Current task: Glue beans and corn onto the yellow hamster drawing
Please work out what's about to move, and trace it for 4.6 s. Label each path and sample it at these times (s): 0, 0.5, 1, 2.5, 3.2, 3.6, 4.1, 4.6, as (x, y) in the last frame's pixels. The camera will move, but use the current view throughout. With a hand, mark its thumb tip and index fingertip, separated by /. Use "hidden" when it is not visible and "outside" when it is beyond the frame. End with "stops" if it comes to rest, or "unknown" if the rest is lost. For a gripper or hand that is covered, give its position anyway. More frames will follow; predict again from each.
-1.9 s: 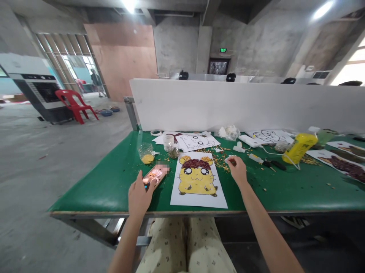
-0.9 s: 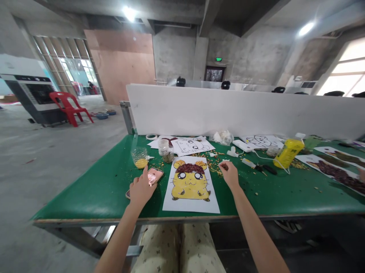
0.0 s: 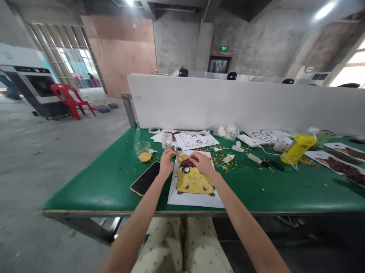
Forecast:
left hand: (175, 160)/(179, 155) (188, 163)/(190, 162) (190, 163)/(190, 166) (188, 163)/(189, 165) (188, 164)/(190, 166) (187, 162)/(190, 164) (181, 162)/(180, 165) (190, 165)/(191, 167)

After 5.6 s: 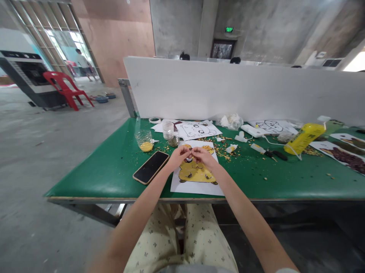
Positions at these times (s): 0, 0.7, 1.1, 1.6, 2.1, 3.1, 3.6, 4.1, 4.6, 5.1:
left hand: (192, 152)/(190, 154) (193, 152)/(189, 154) (192, 151)/(189, 155) (185, 148)/(186, 153) (188, 148)/(188, 153) (173, 142)/(172, 146) (190, 151)/(190, 151) stops

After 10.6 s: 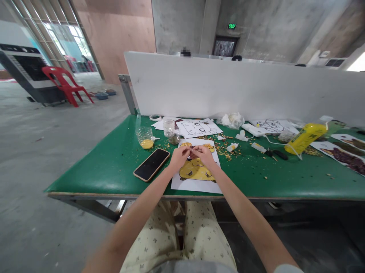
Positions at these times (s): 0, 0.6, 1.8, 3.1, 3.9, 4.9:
left hand: (191, 150)/(193, 153) (190, 151)/(192, 154) (192, 150)/(193, 151) (190, 149)/(189, 152) (183, 148)/(178, 152) (186, 149)/(183, 147)
right hand: (191, 150)/(193, 152) (191, 150)/(192, 152) (193, 150)/(193, 152) (191, 151)/(190, 154) (198, 146)/(199, 153) (208, 149)/(207, 151)

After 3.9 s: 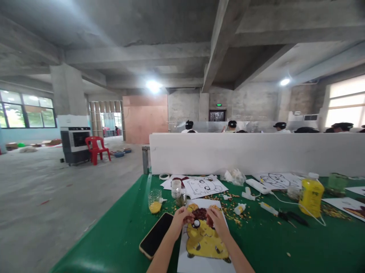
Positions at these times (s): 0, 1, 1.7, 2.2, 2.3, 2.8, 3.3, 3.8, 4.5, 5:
small white glue bottle with yellow label: (240, 209) (240, 209) (240, 209) (240, 209) (240, 209) (240, 209) (240, 209) (240, 209) (236, 203) (233, 199)
left hand: (193, 210)/(188, 214) (195, 211)/(193, 209) (189, 212)/(190, 210) (193, 209)/(192, 204) (195, 211)/(195, 208) (200, 223)/(203, 217) (202, 220)/(203, 218) (202, 219)/(202, 218) (195, 213)/(196, 213) (188, 212)/(191, 211)
right hand: (207, 207)/(209, 216) (217, 210)/(217, 214) (222, 209)/(221, 208) (215, 212)/(215, 212) (212, 214)/(212, 214) (207, 216)/(206, 215) (211, 211)/(208, 207) (212, 210)/(209, 208) (231, 205)/(230, 203) (230, 201)/(232, 197)

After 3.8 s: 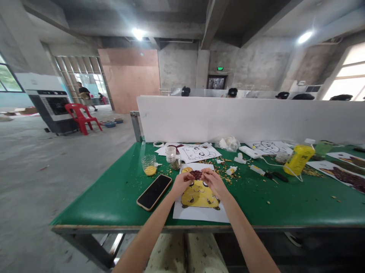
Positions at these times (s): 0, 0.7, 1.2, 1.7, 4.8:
small white glue bottle with yellow label: (231, 171) (228, 166) (225, 163) (209, 165) (202, 168)
left hand: (194, 181)/(194, 180) (188, 176)/(189, 176) (181, 176)/(184, 174) (193, 176)/(195, 171) (206, 172)/(201, 171)
right hand: (205, 173)/(202, 171) (223, 169)/(222, 167) (222, 166)/(224, 162) (206, 166)/(205, 165) (218, 162)/(210, 157)

